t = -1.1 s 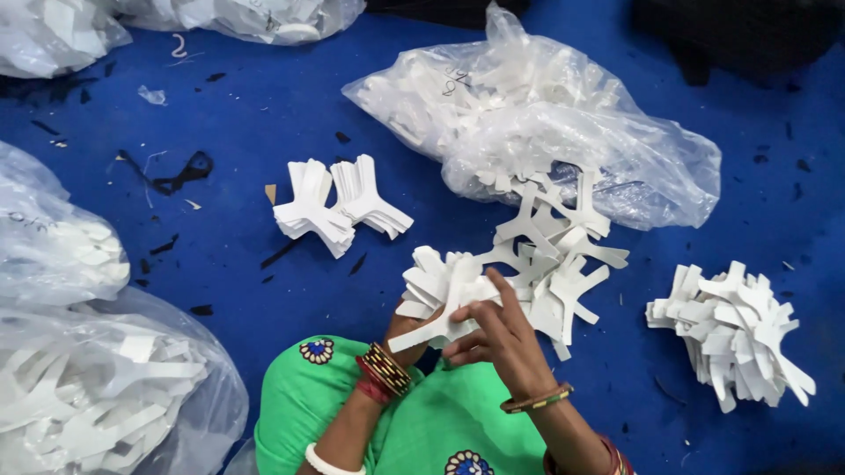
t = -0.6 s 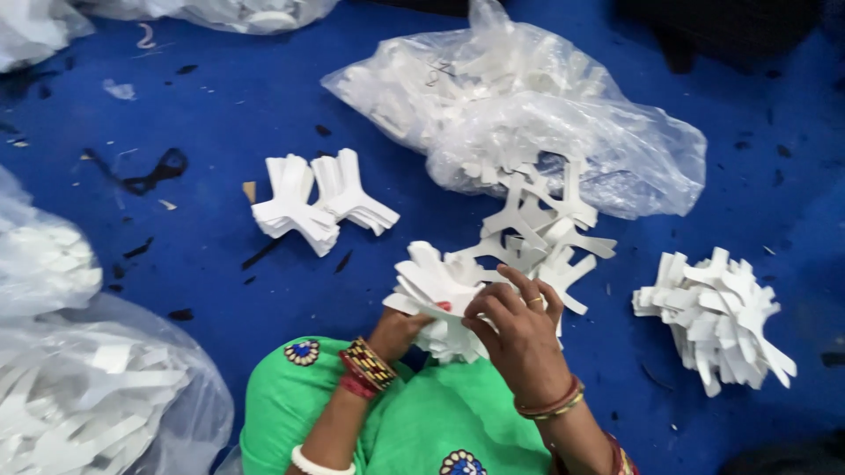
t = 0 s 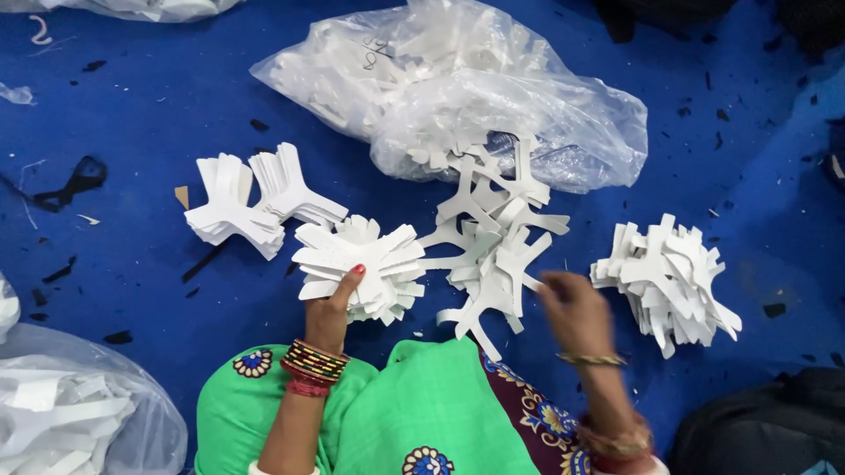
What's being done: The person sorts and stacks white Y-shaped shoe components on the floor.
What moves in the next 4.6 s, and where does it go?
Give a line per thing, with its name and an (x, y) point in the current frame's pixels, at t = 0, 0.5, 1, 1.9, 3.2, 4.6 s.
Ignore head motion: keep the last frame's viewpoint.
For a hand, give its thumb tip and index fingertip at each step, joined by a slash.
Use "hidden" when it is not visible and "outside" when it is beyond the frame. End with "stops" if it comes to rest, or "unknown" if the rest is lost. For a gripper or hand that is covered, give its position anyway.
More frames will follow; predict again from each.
bunch of white Y-shaped pieces: (360, 269) (364, 269) (379, 292) (372, 277) stops
white Y-shaped shoe piece: (516, 257) (540, 266) (371, 282) hidden hidden hidden
white Y-shaped shoe piece: (496, 286) (496, 286) (496, 286) (496, 286) (496, 286) (552, 298)
left hand: (359, 271)/(358, 259) (364, 275)/(365, 268) (358, 291)/(382, 279) (362, 275)/(364, 261) stops
right hand: (543, 285)/(552, 273) (541, 285)/(546, 278) (405, 308)/(383, 291) (492, 312)/(484, 284) (606, 310)/(617, 299) (570, 299)/(565, 293)

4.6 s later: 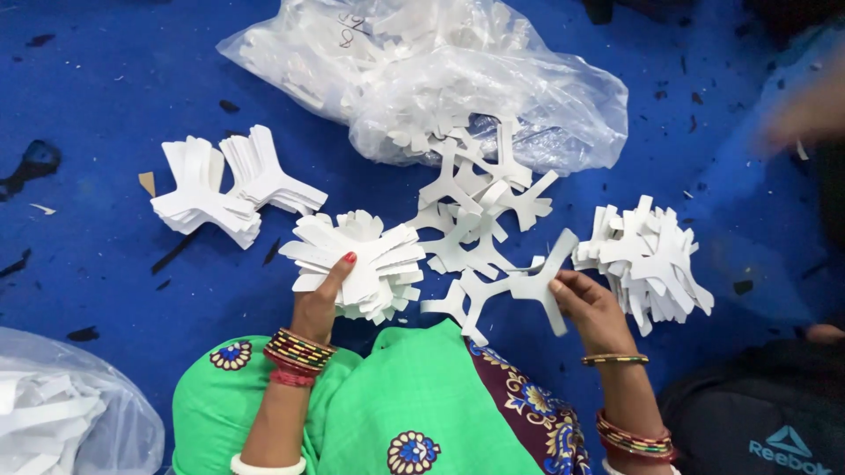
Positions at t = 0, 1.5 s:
bunch of white Y-shaped pieces: (355, 263) (336, 257)
white Y-shaped shoe piece: (539, 284) (342, 248)
left hand: (350, 260)/(350, 246) (332, 259)/(336, 245)
right hand: (554, 284)/(549, 278) (446, 282)/(457, 271)

